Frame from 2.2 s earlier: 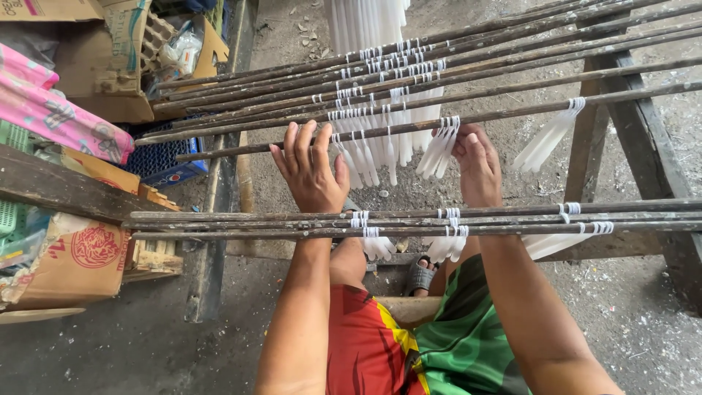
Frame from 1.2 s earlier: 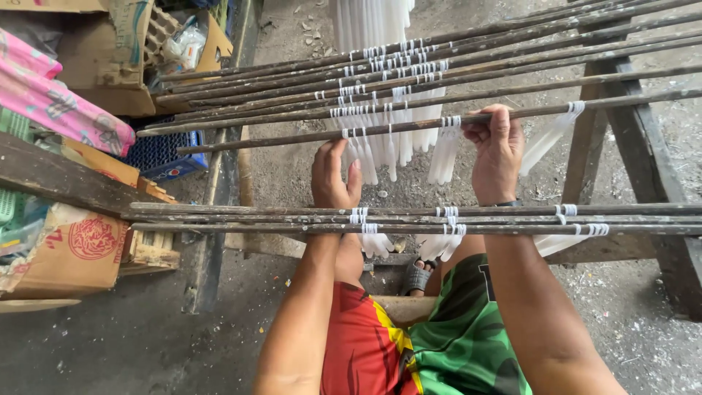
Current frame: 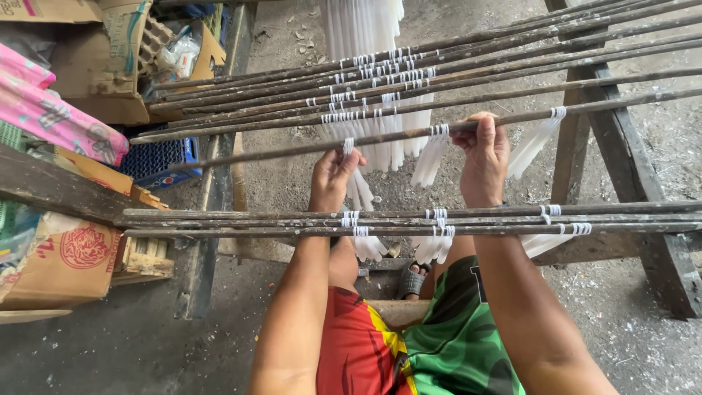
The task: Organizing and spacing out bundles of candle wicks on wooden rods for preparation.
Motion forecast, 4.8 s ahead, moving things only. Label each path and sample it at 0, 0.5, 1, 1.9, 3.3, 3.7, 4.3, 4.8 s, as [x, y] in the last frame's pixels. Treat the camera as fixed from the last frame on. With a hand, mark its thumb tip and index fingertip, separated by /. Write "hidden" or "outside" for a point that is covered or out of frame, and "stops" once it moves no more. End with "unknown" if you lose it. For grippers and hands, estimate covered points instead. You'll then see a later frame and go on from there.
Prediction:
wooden rod with hanging candles: [440, 129] [434, 171] [438, 199] stops
wooden rod with hanging candles: [441, 103] [441, 103] [441, 103] [431, 102] [414, 139] [416, 139] [427, 136] [433, 136]
bundle of white candles: [356, 181] [350, 218] [357, 236] stops
bundle of white candles: hidden hidden hidden [391, 140] [391, 173] [389, 170] [415, 175] [452, 172]
bundle of white candles: hidden hidden hidden [364, 145] [358, 172] [360, 172] [362, 165] [362, 165]
left hand: [356, 155]/[361, 163] [331, 197]/[336, 174] [296, 210]/[294, 192] [299, 138]/[303, 119] [334, 152]/[316, 141] stops
right hand: [492, 122]/[473, 123] [484, 169]/[475, 153] [480, 203]/[478, 185] [462, 115]/[459, 93] [380, 168]/[376, 159] [368, 172]/[370, 155] [413, 147]/[407, 145] [484, 136]/[471, 137]

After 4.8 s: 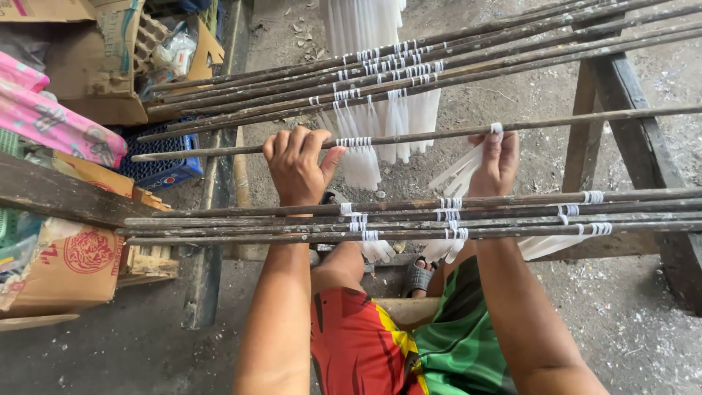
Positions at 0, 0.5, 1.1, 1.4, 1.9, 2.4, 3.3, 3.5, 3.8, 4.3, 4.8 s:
wooden rod with hanging candles: [444, 134] [443, 133] [441, 128] [442, 128] [442, 128] [431, 129] [423, 131] [424, 131] [425, 130] [433, 130] [436, 130]
bundle of white candles: [463, 170] [474, 163] [472, 153] [526, 145] [530, 143] [534, 147] stops
bundle of white candles: [367, 167] [367, 167] [367, 167] [367, 167] [367, 167] [367, 167] [365, 168] [371, 164] [389, 167] [425, 165] [426, 157]
right hand: [497, 134]/[483, 134] [505, 133]/[491, 135] [521, 125]/[507, 118] [574, 119]/[561, 111] [577, 119]/[571, 110] [452, 156]/[448, 152] [358, 159]/[369, 152] [361, 152]/[368, 150] [386, 143]/[381, 142] [430, 135]/[428, 127] [485, 124]/[463, 117]

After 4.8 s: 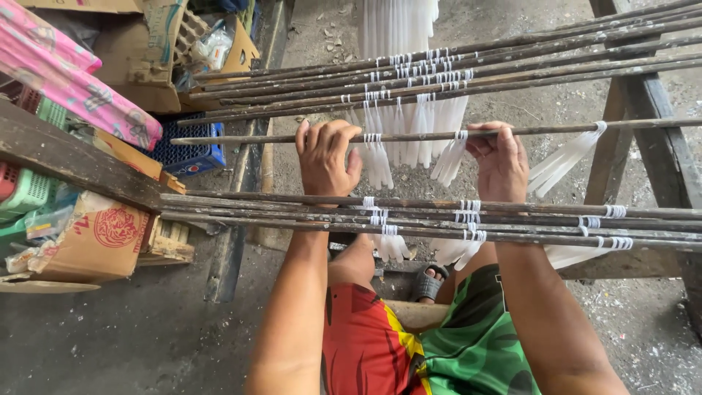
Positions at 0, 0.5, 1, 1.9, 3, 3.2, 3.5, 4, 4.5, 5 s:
wooden rod with hanging candles: [462, 135] [463, 151] [467, 179] [467, 197] stops
wooden rod with hanging candles: [461, 92] [461, 92] [461, 92] [461, 92] [449, 134] stops
bundle of white candles: [563, 160] [568, 180] [575, 203] [581, 230] hidden hidden hidden hidden hidden hidden
bundle of white candles: [449, 161] [450, 181] [452, 211] [455, 230] hidden hidden hidden hidden hidden hidden
bundle of white candles: hidden hidden hidden [422, 136] [429, 166] [427, 163] [445, 167] stops
left hand: [358, 147]/[356, 133] [350, 166]/[353, 142] [350, 241]/[338, 222] [346, 178]/[335, 153] [354, 148]/[342, 140] stops
right hand: [510, 133]/[489, 125] [510, 151]/[490, 141] [511, 182]/[493, 169] [487, 153]/[477, 136] [451, 156]/[448, 141] [433, 160]/[435, 150] [456, 137]/[456, 134] [442, 140]/[444, 137] [434, 158]/[436, 145] [428, 150]/[431, 151]

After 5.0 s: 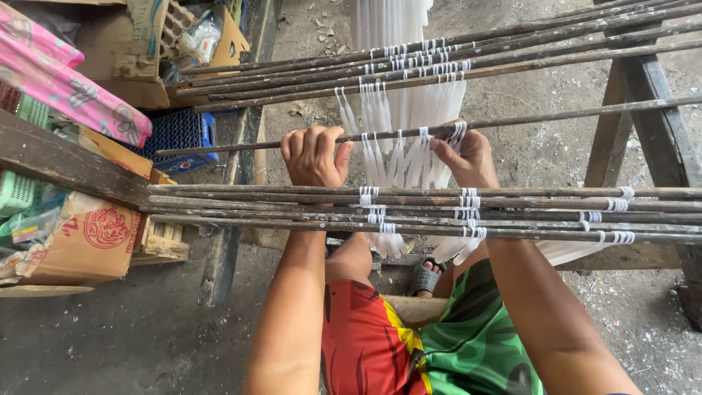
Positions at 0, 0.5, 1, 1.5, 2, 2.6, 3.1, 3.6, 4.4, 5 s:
wooden rod with hanging candles: [450, 128] [449, 129] [449, 130] [450, 129] [450, 129] [450, 129] [451, 129] [479, 124] [459, 125] [450, 127]
right hand: [428, 144]/[431, 145] [416, 151]/[424, 144] [421, 147]/[426, 145] [449, 133]/[444, 136] [450, 136]/[444, 125] [454, 138]/[454, 138] [440, 153]/[447, 144] [469, 161]/[475, 144] [446, 140]/[451, 125] [464, 149]/[459, 137]

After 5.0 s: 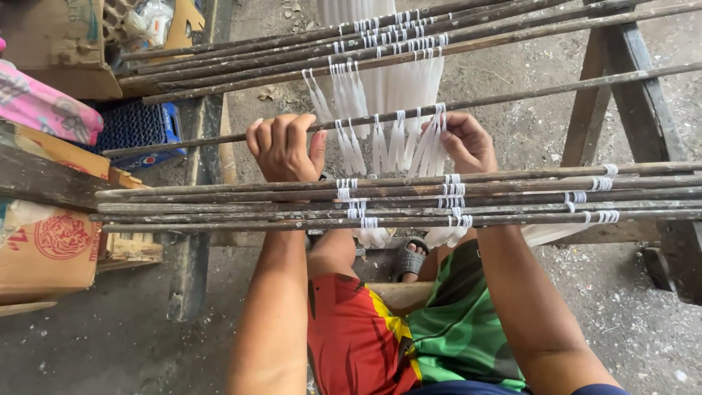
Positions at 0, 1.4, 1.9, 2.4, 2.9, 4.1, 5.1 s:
wooden rod with hanging candles: [428, 111] [430, 110] [431, 111] [432, 111] [432, 110] [452, 106] [445, 112]
bundle of white candles: [432, 145] [437, 143] [427, 147] [439, 141] [445, 139] [557, 112] [613, 163]
left hand: [326, 136]/[310, 121] [327, 135]/[310, 119] [326, 136]/[309, 119] [327, 136]/[310, 120] [327, 134]/[311, 118] [335, 134]/[316, 115] [335, 218]/[308, 190]
right hand: [443, 134]/[437, 121] [425, 129]/[425, 128] [429, 120]/[432, 109] [440, 129]/[438, 118] [459, 127]/[452, 114] [562, 102]/[583, 97] [531, 332]/[524, 306]

